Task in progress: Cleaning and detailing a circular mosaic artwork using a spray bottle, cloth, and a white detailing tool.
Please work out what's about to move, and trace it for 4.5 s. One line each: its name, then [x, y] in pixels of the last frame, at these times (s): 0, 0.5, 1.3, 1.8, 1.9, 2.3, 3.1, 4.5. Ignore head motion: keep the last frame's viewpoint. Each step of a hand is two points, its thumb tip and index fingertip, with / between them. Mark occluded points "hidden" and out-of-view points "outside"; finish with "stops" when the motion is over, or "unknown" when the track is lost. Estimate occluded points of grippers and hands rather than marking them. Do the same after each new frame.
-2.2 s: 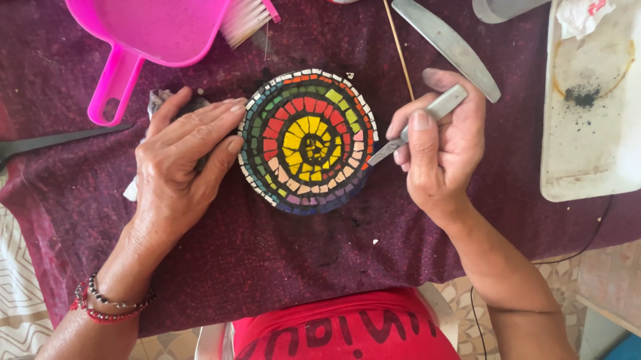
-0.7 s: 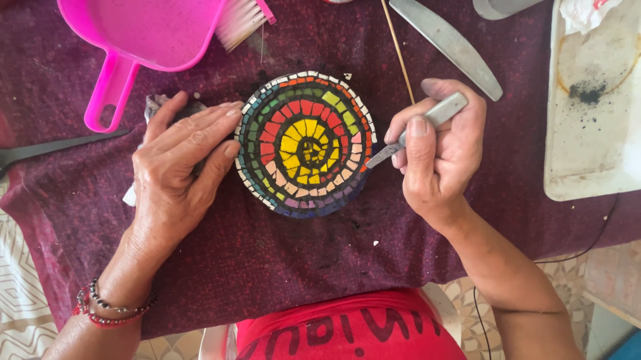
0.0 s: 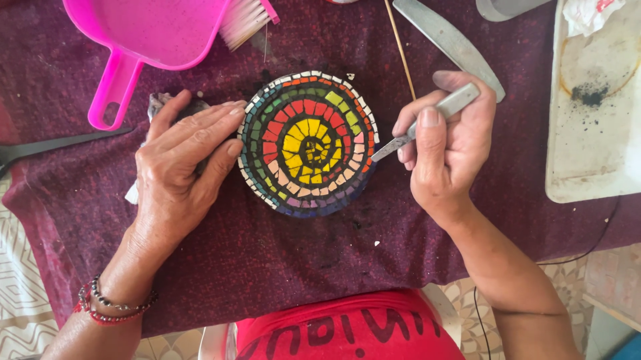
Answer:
small flat metal scraping tool: [424, 124] [411, 134] [393, 152] [393, 146] [396, 151] [393, 145] [389, 164] [392, 163]
right hand: [433, 110]/[437, 89] [417, 116]/[422, 95] [391, 139]/[411, 128] [394, 134]/[411, 126] [396, 134]/[416, 128] [392, 133]/[415, 125] [389, 150]/[415, 143] [392, 152]/[419, 147]

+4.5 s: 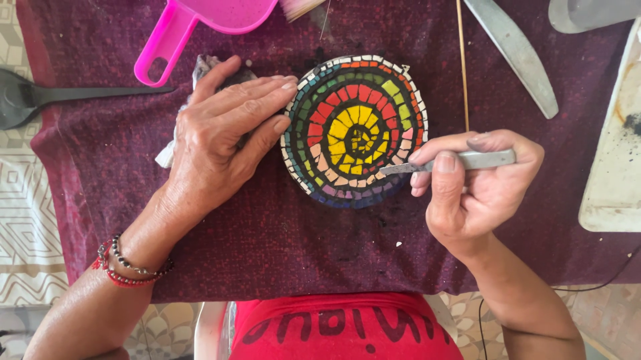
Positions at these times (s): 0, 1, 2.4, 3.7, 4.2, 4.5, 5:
small flat metal scraping tool: [447, 163] [417, 159] [347, 151] [353, 148] [353, 147] [353, 149] [378, 138]
right hand: [449, 151]/[480, 150] [416, 156]/[452, 132] [356, 137]/[378, 120] [363, 134]/[385, 119] [360, 136]/[385, 119] [361, 140]/[384, 123] [402, 124]/[421, 109]

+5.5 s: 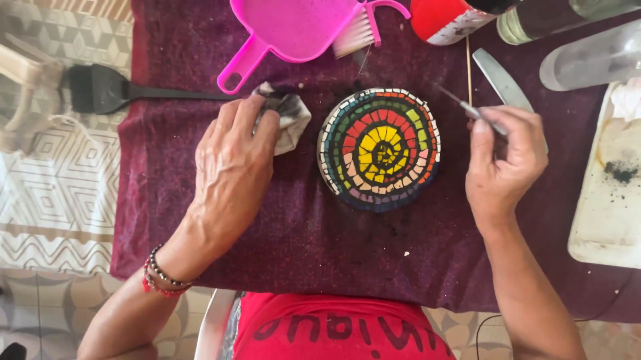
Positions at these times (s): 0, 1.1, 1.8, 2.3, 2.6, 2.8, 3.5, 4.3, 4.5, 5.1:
small flat metal scraping tool: [473, 110] hidden [446, 102] stops
stained white cloth: [283, 116] [413, 173] [478, 231] [479, 185] [492, 195] [500, 183] [475, 231] [515, 176] [434, 155] [420, 148]
left hand: [277, 131]/[272, 125] [442, 6]/outside [457, 262]/[507, 267] [411, 223]/[416, 182] [444, 203]/[399, 214] [431, 173]/[393, 199] [526, 197]/[526, 157] [325, 130]/[348, 110] [313, 118]/[326, 79] [309, 119]/[329, 84]
right hand: [484, 118]/[483, 111] [484, 196]/[449, 210] [460, 185]/[460, 144] [539, 147]/[477, 123] [546, 203]/[513, 142] [602, 191]/[588, 149] [524, 249]/[508, 127] [494, 197]/[491, 190] [424, 164]/[414, 163] [427, 150]/[414, 153]

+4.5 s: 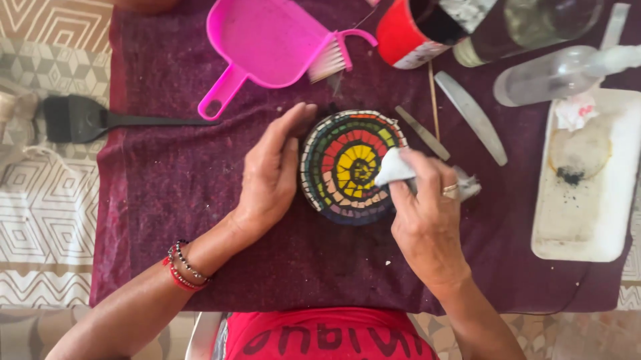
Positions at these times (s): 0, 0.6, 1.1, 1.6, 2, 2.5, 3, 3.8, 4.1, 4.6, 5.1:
stained white cloth: [406, 170] [393, 163] [394, 173] [402, 166] [393, 143] [391, 138] [385, 136] [402, 133] [390, 121] [397, 124] [400, 128]
right hand: [397, 179]/[388, 178] [399, 166]/[387, 169] [398, 175]/[389, 173] [409, 169]/[394, 168] [395, 145]/[389, 153] [399, 141]/[389, 150] [398, 147]/[383, 149] [416, 134]/[396, 144] [406, 122]/[389, 133] [409, 123]/[393, 129] [417, 129]/[398, 138]

